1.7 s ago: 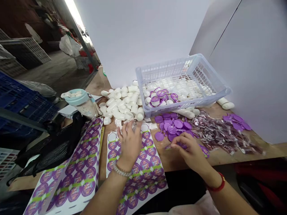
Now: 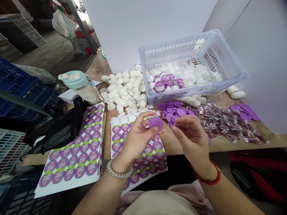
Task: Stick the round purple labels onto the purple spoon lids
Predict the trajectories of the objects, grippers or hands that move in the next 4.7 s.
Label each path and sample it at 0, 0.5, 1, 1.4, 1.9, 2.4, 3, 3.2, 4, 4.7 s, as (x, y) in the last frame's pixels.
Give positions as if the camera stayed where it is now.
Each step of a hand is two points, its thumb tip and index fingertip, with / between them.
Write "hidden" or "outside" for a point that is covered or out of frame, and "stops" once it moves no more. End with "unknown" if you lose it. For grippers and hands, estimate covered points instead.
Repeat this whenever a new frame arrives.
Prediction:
purple spoon lid: (156, 124) (165, 131) (165, 134) (164, 131) (166, 134) (165, 138) (168, 141) (162, 140) (187, 131) hidden
purple spoon lid: hidden hidden hidden hidden hidden hidden hidden hidden (175, 126) (159, 126)
round purple label: (172, 124) (166, 136) (167, 139) (166, 135) (166, 134) (165, 138) (167, 141) (161, 140) hidden hidden
left hand: (163, 127)/(157, 115) (172, 144)/(170, 118) (172, 145)/(173, 118) (170, 138)/(171, 119) (170, 137)/(170, 122) (171, 140)/(172, 128) (171, 137)/(170, 136) (170, 142)/(169, 138) (153, 141)/(156, 131) (160, 141)/(158, 124)
right hand: (172, 127)/(177, 121) (171, 132)/(174, 133) (173, 135)/(175, 137) (173, 137)/(171, 136) (175, 135)/(180, 110) (170, 135)/(174, 116) (162, 148)/(167, 130) (161, 146)/(164, 132) (185, 126)/(185, 118) (156, 130)/(161, 121)

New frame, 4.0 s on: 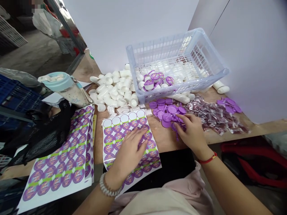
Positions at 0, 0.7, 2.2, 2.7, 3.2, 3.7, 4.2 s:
purple spoon lid: (177, 127) hidden (179, 134) stops
purple spoon lid: (166, 124) (150, 125) (101, 141) (97, 140) (92, 138) (91, 136) (76, 137)
round purple label: hidden (107, 130) (104, 138) (101, 137) (107, 138) (104, 142) (111, 149)
sheet of purple labels: (131, 148) (130, 147) (119, 157) (112, 162) (110, 166) (106, 169) (105, 166)
left hand: (145, 140)/(148, 130) (151, 139)/(148, 123) (110, 136)/(112, 133) (101, 134)/(106, 136) (99, 137)/(107, 148) (99, 134)/(104, 145) (87, 133)/(94, 129)
right hand: (175, 122)/(175, 115) (147, 129)/(151, 120) (108, 134)/(102, 130) (105, 137)/(102, 138) (110, 138)/(106, 140) (108, 141)/(106, 140) (114, 147)/(114, 151)

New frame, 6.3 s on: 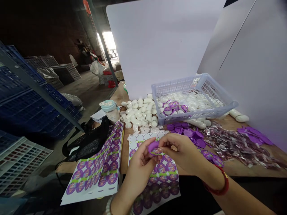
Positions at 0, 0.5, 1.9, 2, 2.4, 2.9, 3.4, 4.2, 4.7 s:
purple spoon lid: (153, 147) (155, 149) (157, 155) (158, 157) (159, 158) (180, 155) (190, 156) stops
purple spoon lid: hidden hidden hidden hidden hidden (188, 133) (189, 133) (134, 147) (133, 142)
round purple label: (157, 151) (157, 153) (157, 155) (158, 157) (159, 158) (180, 155) (191, 156) stops
sheet of purple labels: (153, 169) (153, 169) (153, 169) (153, 169) (153, 169) (153, 169) (153, 169) (153, 169) (148, 159)
left hand: (163, 157)/(157, 138) (160, 159)/(159, 139) (161, 153)/(154, 149) (161, 154)/(155, 151) (166, 157)/(162, 152) (158, 155)/(156, 143) (149, 149)/(148, 140) (139, 144)/(135, 139) (138, 148)/(137, 140)
right hand: (160, 147)/(159, 150) (163, 149)/(159, 152) (160, 166)/(162, 140) (159, 165)/(162, 141) (159, 165)/(161, 151) (181, 152)/(177, 150) (187, 136)/(190, 129) (148, 152)/(148, 141) (142, 144)/(140, 141)

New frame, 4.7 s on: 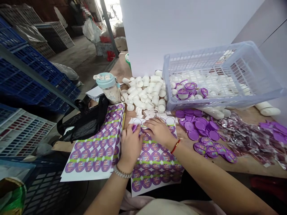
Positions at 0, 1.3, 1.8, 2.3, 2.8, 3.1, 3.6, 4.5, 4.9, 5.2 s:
purple spoon lid: (135, 128) (134, 128) (141, 131) (147, 132) (160, 142) (166, 137) (165, 138) (167, 141) (165, 142) (163, 143)
round purple label: (144, 128) (158, 133) (169, 140) (183, 141) (169, 112) (175, 107) (167, 142) (166, 143) (165, 145) (162, 142)
left hand: (141, 134)/(140, 125) (141, 131)/(144, 125) (154, 136)/(155, 135) (155, 137)/(159, 129) (174, 149)/(151, 119) (168, 148)/(161, 127) (168, 150)/(162, 130) (169, 151)/(165, 133) (167, 144)/(164, 133) (168, 144)/(161, 134)
right hand: (145, 130)/(143, 126) (159, 133)/(160, 133) (171, 142)/(174, 131) (187, 136)/(186, 139) (164, 137)/(173, 115) (170, 132)/(179, 111) (172, 137)/(174, 139) (172, 140)/(172, 143) (173, 148)/(167, 146) (178, 146)/(182, 123)

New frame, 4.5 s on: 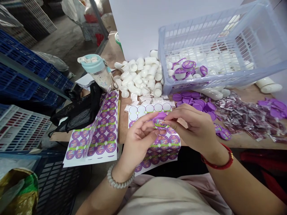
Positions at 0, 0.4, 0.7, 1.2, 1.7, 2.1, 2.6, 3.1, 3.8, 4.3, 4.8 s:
purple spoon lid: (160, 119) (158, 122) (157, 123) (167, 128) (169, 129) (171, 124) (181, 132) (177, 131) (179, 129) (204, 123) (202, 124)
round purple label: (160, 124) (159, 125) (157, 123) (166, 128) (167, 128) (169, 124) (179, 132) (176, 131) (177, 129) hidden hidden
left hand: (163, 131)/(159, 114) (162, 124)/(158, 115) (162, 124)/(155, 116) (171, 130)/(164, 123) (174, 134)/(167, 125) (174, 127)/(167, 118) (188, 138)/(182, 128) (181, 131)/(181, 128) (181, 131)/(179, 126) (155, 123)/(150, 110) (150, 119)/(146, 108)
right hand: (167, 120)/(166, 123) (168, 128)/(161, 126) (173, 126)/(177, 101) (171, 129)/(169, 110) (173, 128)/(172, 112) (175, 134)/(171, 116) (175, 138)/(175, 121) (177, 137)/(179, 125) (180, 132)/(180, 126) (201, 119)/(197, 113) (152, 114)/(149, 109)

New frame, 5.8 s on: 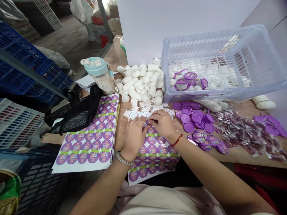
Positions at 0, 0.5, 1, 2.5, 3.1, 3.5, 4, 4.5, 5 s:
purple spoon lid: hidden hidden hidden (187, 118) (177, 127) (188, 136) (184, 137) (182, 137) (182, 138)
round purple label: (147, 124) (147, 123) (152, 125) (191, 98) (204, 117) (190, 139) (186, 141) (183, 141) (182, 142)
sheet of purple labels: (152, 146) (152, 146) (152, 146) (156, 144) stops
left hand: (147, 126)/(146, 118) (147, 126)/(147, 119) (150, 129)/(148, 118) (174, 138)/(176, 125) (180, 134)/(171, 140) (194, 148)/(184, 127) (190, 150)/(181, 128) (188, 149)/(180, 128) (190, 151)/(182, 131)
right hand: (151, 119)/(148, 120) (152, 118)/(149, 120) (154, 122)/(152, 125) (185, 120)/(192, 100) (204, 135)/(210, 120) (195, 136)/(195, 136) (191, 139)/(191, 139) (189, 138)/(188, 140) (188, 140)/(186, 143)

